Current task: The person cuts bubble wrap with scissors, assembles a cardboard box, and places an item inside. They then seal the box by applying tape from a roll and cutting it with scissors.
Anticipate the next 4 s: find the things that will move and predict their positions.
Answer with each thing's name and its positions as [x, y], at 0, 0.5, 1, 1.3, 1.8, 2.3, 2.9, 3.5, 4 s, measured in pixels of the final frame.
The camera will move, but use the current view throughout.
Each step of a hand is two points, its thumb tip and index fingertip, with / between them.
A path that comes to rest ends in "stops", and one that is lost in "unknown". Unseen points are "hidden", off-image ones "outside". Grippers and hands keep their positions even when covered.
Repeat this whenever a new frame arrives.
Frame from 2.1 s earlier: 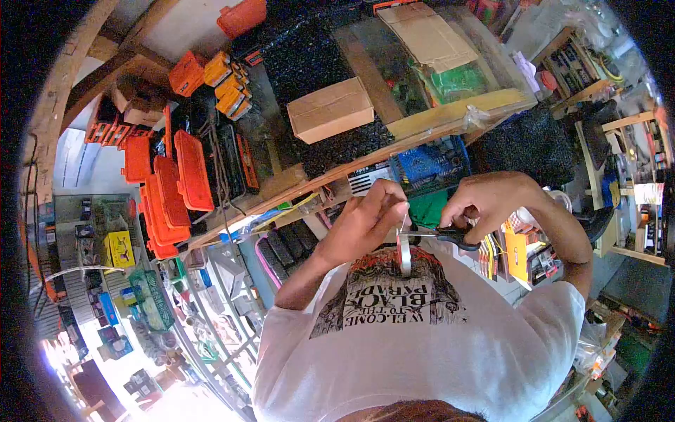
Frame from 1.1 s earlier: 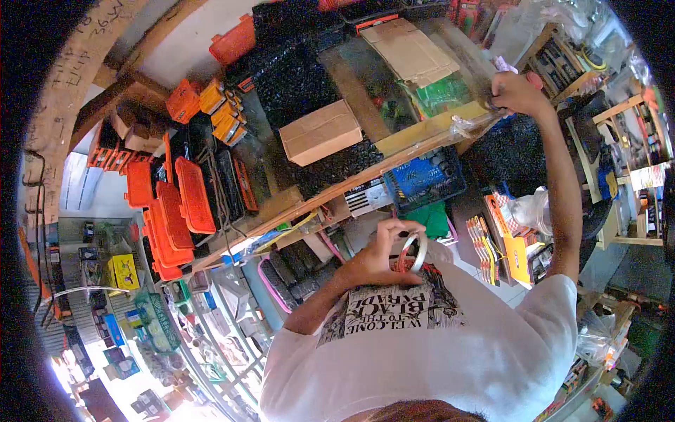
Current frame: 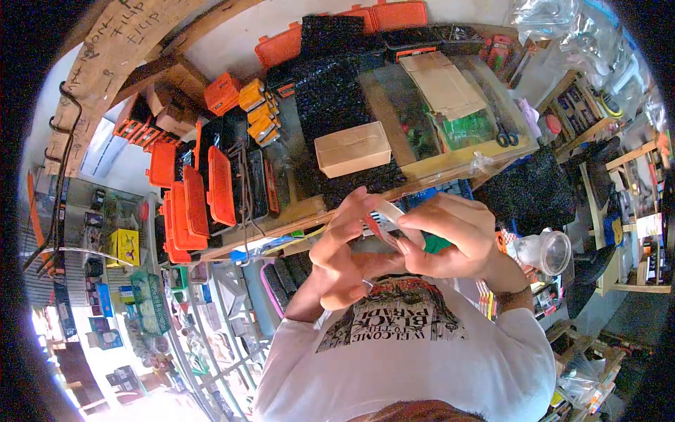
roll of clear tape: [394, 226] [385, 249] [366, 257] [353, 273] [327, 293] [348, 274] [345, 268] [404, 173] [417, 142]
short strip of clear tape: [366, 286] [360, 313] hidden hidden hidden hidden hidden [320, 259] [323, 204]
left hand: [402, 270]/[364, 248] [381, 291]/[348, 261] [358, 307]/[323, 274] [332, 325]/[305, 287] [288, 347]/[287, 320] [376, 278]/[311, 296] [380, 288]/[300, 280] [327, 262]/[307, 227] [302, 202]/[305, 200]
right hand: [404, 238]/[406, 217] [391, 258]/[403, 254] [368, 267]/[385, 262] [357, 291]/[380, 282] [354, 308]/[342, 291] [362, 263]/[366, 264] [389, 301]/[398, 271] [412, 202]/[409, 157] [414, 151]/[411, 119]

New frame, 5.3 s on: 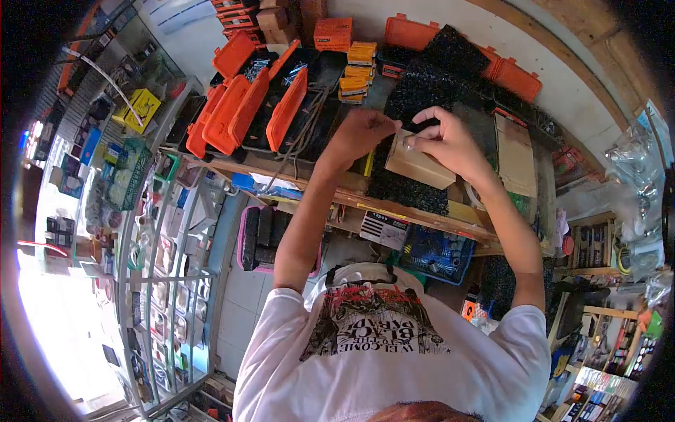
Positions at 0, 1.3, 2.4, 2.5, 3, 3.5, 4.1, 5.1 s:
right hand: [411, 141]/[415, 122] [408, 148]/[415, 124] [399, 148]/[413, 136] [399, 145]/[415, 136] [396, 135]/[416, 139] [398, 131]/[416, 138] [425, 181]/[429, 158] [440, 189]/[461, 166]

